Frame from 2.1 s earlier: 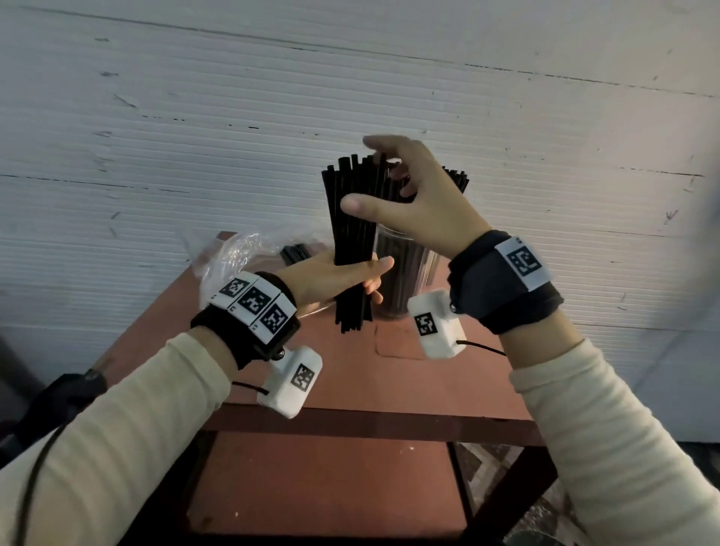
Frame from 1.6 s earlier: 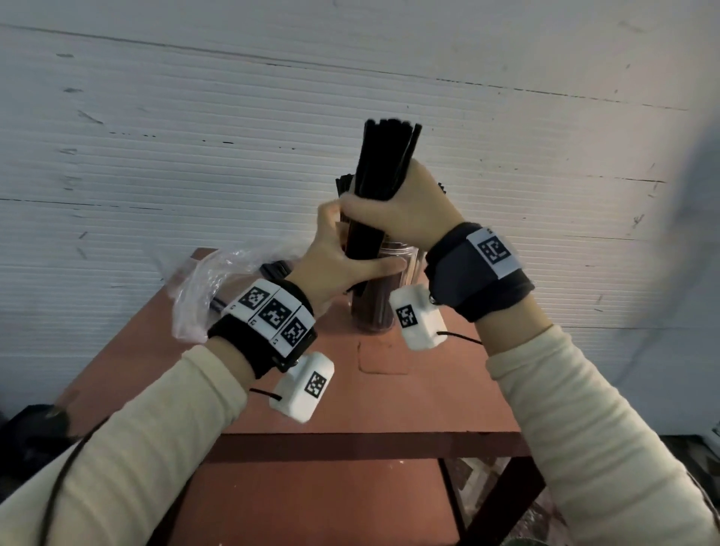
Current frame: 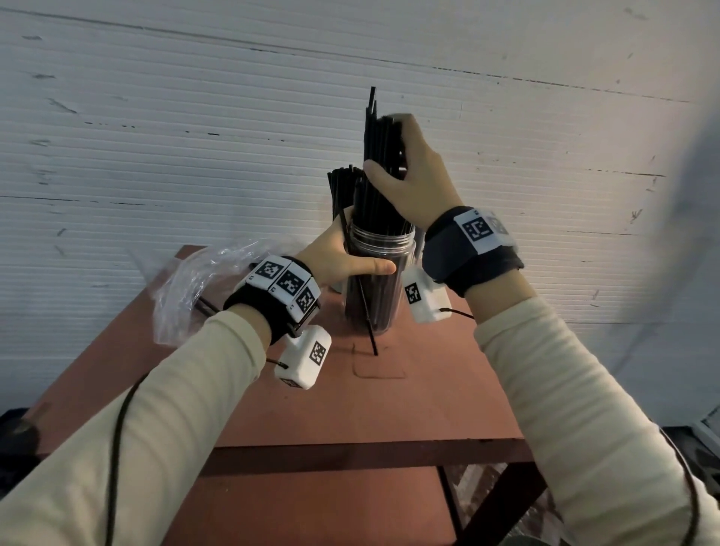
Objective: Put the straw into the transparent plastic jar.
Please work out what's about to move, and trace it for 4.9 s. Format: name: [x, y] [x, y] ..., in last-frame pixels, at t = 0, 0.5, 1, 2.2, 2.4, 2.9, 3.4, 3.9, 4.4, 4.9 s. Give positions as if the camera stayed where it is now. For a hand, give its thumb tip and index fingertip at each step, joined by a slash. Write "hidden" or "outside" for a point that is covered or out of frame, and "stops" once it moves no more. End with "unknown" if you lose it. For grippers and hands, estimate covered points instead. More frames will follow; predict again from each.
thick bundle of black straws: [380, 197] [373, 218] [373, 225] hidden hidden hidden hidden hidden hidden hidden
single black straw: [360, 285] [360, 285] [360, 285] [359, 284] [383, 201] [434, 116] [376, 202] [398, 180] [433, 119] [395, 167]
left hand: [390, 267]/[370, 213] [387, 265]/[369, 214] [386, 264]/[370, 214] [385, 265]/[363, 219] [390, 266]/[366, 211] [388, 266]/[365, 211] [388, 265]/[365, 213] [381, 245]/[381, 219] [395, 224]/[387, 210] [395, 239]/[391, 216]
right hand: [369, 159]/[384, 129] [363, 160]/[358, 137] [372, 174]/[363, 158] [356, 206]/[351, 203] [401, 153]/[394, 144] [483, 57]/[494, 23] [390, 158]/[395, 143] [436, 124]/[437, 103] [474, 61]/[480, 29] [419, 106]/[415, 83]

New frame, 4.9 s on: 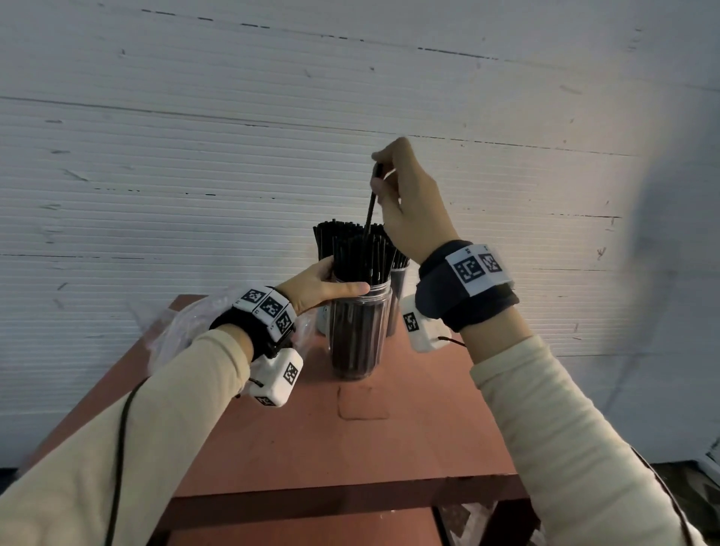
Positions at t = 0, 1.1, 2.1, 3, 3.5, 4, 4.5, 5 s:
transparent plastic jar: [359, 330] [342, 320] stops
thin bundle of black straws: hidden [257, 334] [227, 363] [236, 360] [262, 340] [298, 301] [304, 332] [339, 291]
clear plastic bag: [191, 324] [221, 346] [206, 341] [216, 345] [234, 362] [212, 329] stops
left hand: [372, 287]/[369, 265] [230, 275]/[245, 265] [196, 327]/[235, 291] [201, 334]/[239, 298] [231, 333]/[250, 291] [325, 299]/[312, 321] [339, 328]/[327, 358] [379, 328]/[366, 323]
right hand: [383, 178]/[380, 160] [262, 309]/[257, 314] [221, 355]/[232, 364] [243, 371]/[229, 369] [285, 351]/[267, 353] [294, 268]/[288, 243] [264, 304]/[262, 268] [315, 281]/[337, 288]

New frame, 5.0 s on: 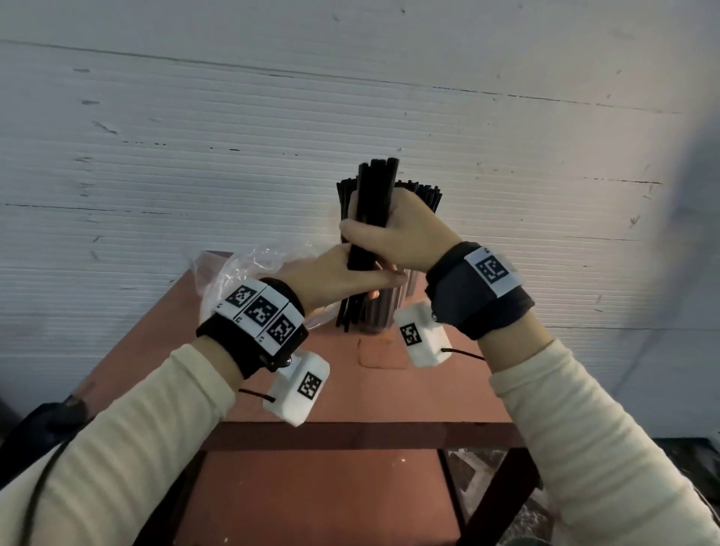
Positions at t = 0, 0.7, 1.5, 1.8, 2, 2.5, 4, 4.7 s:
thin bundle of black straws: [364, 240] [424, 139] [418, 155] [423, 154] [423, 151] [423, 156] [386, 226] hidden
left hand: [403, 278]/[390, 274] [411, 253]/[400, 226] [381, 233]/[392, 223] [394, 227]/[394, 222] [391, 216]/[391, 225] [390, 231]/[392, 226] [385, 255]/[369, 228] [387, 250]/[378, 232]
right hand: [341, 228]/[363, 237] [411, 110]/[427, 130] [405, 132]/[420, 149] [412, 132]/[425, 145] [409, 129]/[423, 144] [413, 131]/[429, 148] [379, 197]/[383, 184] [373, 216]/[393, 167]

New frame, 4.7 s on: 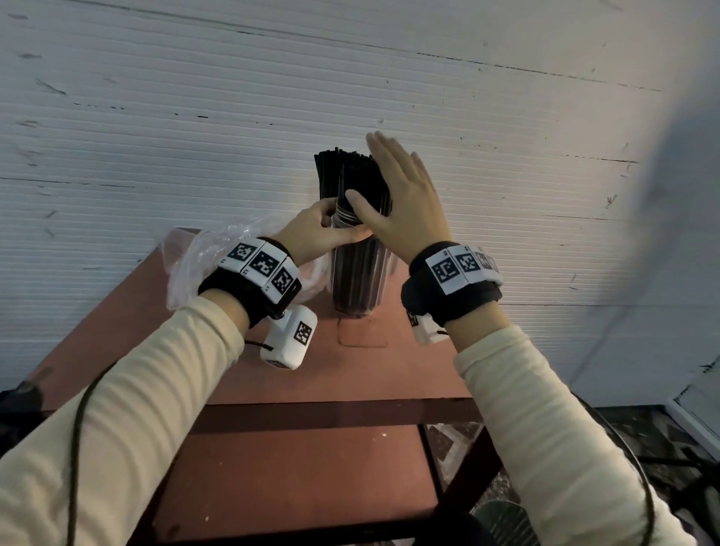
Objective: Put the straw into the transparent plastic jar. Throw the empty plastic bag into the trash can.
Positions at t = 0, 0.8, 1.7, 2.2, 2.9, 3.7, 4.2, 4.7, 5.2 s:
transparent plastic jar: [360, 268] [419, 258] [436, 230] [429, 228] stops
clear plastic bag: [205, 259] [205, 259] [205, 259] [270, 264] [265, 212] [279, 202] [273, 207] [283, 228] [291, 223]
left hand: [367, 225]/[358, 207] [362, 200]/[343, 182] [354, 202]/[310, 174] [263, 222]/[273, 201] [239, 188]/[235, 169] [220, 205]/[209, 175] [272, 222]/[274, 157] [271, 226]/[271, 182] [276, 229]/[243, 148]
right hand: [353, 188]/[374, 136] [419, 217]/[434, 199] [438, 193]/[492, 171] [317, 253]/[312, 255] [282, 200]/[299, 173] [314, 199]/[293, 165] [280, 228]/[276, 195] [257, 254]/[259, 166] [285, 238]/[276, 177]

